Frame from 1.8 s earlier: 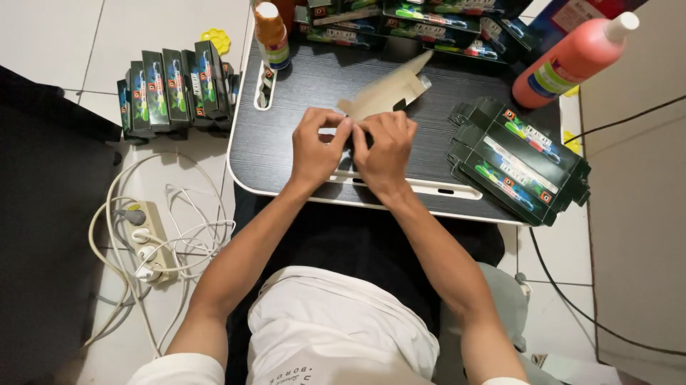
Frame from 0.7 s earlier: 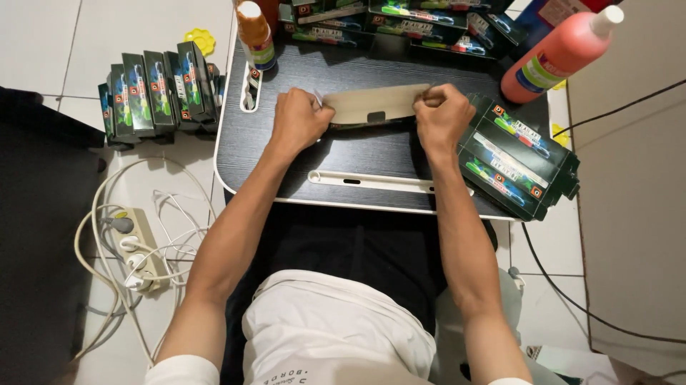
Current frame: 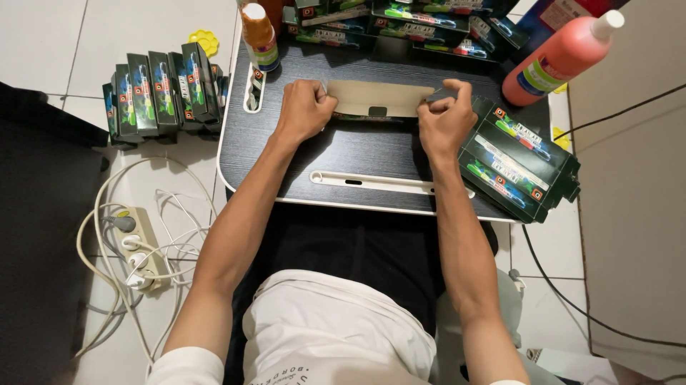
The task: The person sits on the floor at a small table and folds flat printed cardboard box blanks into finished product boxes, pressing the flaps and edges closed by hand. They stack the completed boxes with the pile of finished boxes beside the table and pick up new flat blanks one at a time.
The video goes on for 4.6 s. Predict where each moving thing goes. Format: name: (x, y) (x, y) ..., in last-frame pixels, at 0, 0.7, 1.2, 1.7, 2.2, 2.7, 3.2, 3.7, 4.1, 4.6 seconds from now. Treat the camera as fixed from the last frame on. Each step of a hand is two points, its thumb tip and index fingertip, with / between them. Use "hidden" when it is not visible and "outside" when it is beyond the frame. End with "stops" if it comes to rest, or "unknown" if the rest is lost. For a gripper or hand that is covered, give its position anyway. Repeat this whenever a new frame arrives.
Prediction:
left hand: (328, 101)/(321, 112) (332, 84)/(321, 68) (334, 87)/(326, 90) (338, 89)/(331, 84) (337, 91)/(333, 83) (339, 91)/(333, 81) (342, 93)/(338, 83) (344, 94)/(335, 80) (346, 99)/(337, 87) (346, 98)/(338, 88)
right hand: (425, 106)/(443, 84) (423, 98)/(439, 90) (426, 97)/(435, 101) (426, 90)/(434, 95) (419, 93)/(430, 94) (424, 97)/(428, 91) (422, 105)/(425, 89) (411, 100)/(424, 85) (413, 103)/(423, 91) (405, 108)/(418, 92)

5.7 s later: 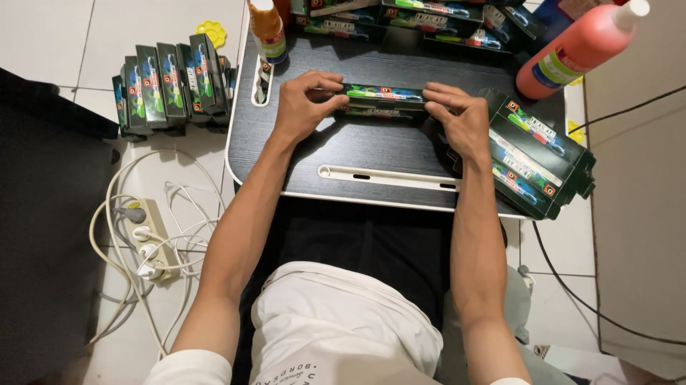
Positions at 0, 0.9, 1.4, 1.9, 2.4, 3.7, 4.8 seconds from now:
dark green printed cardboard box: (384, 101) (383, 102) (265, 45) (171, 58) (176, 80) stops
printed box blank with white inside: (527, 155) (527, 155) (527, 155) (527, 155) (527, 155) (526, 146) (589, 52)
left hand: (350, 100)/(342, 86) (352, 110)/(347, 92) (245, 74)/(224, 59) (184, 87)/(169, 90) (297, 56)/(291, 65) (375, 104)/(370, 105) (371, 92)/(365, 96)
right hand: (424, 104)/(425, 89) (425, 109)/(428, 93) (427, 100)/(430, 95) (417, 106)/(418, 106) (416, 106)/(418, 106) (494, 166)/(490, 159) (629, 113)/(653, 115)

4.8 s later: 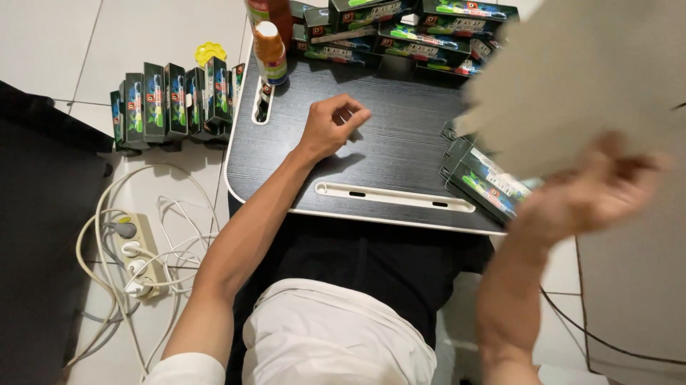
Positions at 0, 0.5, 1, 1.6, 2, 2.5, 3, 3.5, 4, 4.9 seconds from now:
printed box blank with white inside: (573, 86) (389, 130) (368, 125) (365, 125) (359, 122) (351, 123) (343, 131) stops
left hand: (369, 116)/(363, 119) (354, 112)/(351, 96) (382, 175)/(378, 160) (380, 162)/(375, 156) (375, 162)/(372, 158) (377, 158)/(368, 155) (375, 157)/(370, 156) (379, 145)/(365, 142) (386, 147)/(366, 140) (375, 175)/(369, 143)
right hand: (612, 143)/(635, 146) (425, 139)/(450, 137) (413, 146)/(436, 124) (398, 161)/(398, 153) (389, 153)/(394, 150) (384, 147)/(403, 132) (382, 146)/(395, 131) (381, 137)/(393, 129) (385, 133)/(400, 126) (389, 125)/(404, 126)

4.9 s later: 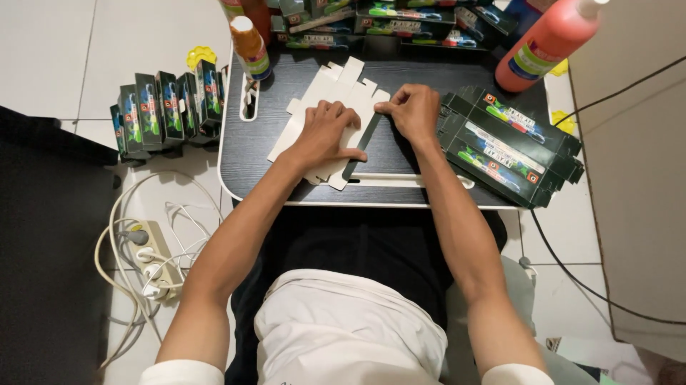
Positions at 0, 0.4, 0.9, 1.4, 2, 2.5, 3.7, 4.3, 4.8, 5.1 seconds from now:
left hand: (366, 160)/(357, 129) (383, 117)/(350, 114) (375, 135)/(352, 125) (366, 157)/(357, 127) (356, 184)/(357, 134) (377, 121)/(351, 121) (368, 162)/(368, 127) (366, 167)/(365, 129) (380, 119)/(360, 112) (372, 140)/(360, 116)
right hand: (377, 109)/(392, 108) (379, 112)/(390, 106) (379, 113)/(390, 108) (379, 112)/(392, 107) (378, 112)/(390, 108) (376, 108)/(390, 107) (369, 121)/(389, 109) (381, 92)/(395, 99) stops

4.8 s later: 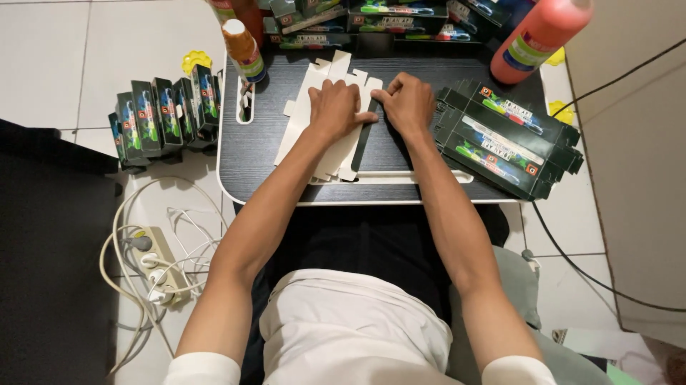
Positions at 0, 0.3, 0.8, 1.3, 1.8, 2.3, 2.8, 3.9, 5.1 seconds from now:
left hand: (375, 118)/(354, 111) (367, 139)/(354, 116) (364, 172)/(361, 119) (358, 182)/(359, 119) (377, 129)/(361, 121) (374, 117)/(365, 114) (353, 118)/(352, 102) (374, 106)/(350, 101) (361, 165)/(355, 99)
right hand: (374, 95)/(390, 98) (374, 95)/(390, 96) (377, 96)/(392, 97) (379, 94)/(393, 97) (380, 91)/(391, 95) (389, 78)/(386, 85) (359, 100)/(366, 96) (374, 95)/(389, 91) (357, 113)/(379, 88)

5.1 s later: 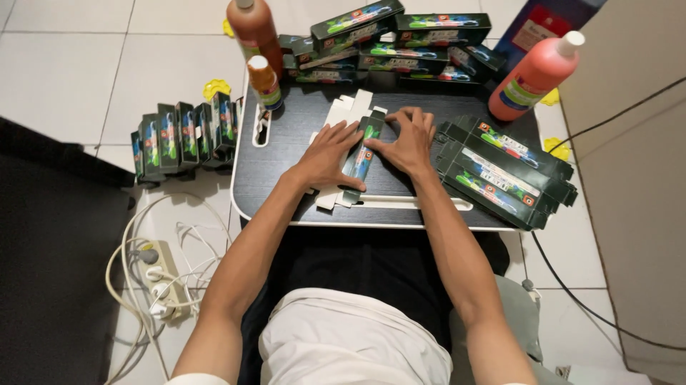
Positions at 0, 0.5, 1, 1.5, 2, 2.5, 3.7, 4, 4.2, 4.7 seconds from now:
left hand: (368, 191)/(365, 130) (368, 194)/(366, 133) (367, 195)/(367, 134) (372, 184)/(365, 137) (379, 149)/(361, 133) (371, 182)/(365, 138) (376, 186)/(366, 137) (372, 199)/(365, 136) (371, 201)/(365, 136) (383, 179)/(363, 141)
right hand: (366, 143)/(387, 122) (375, 139)/(389, 123) (378, 128)/(392, 122) stops

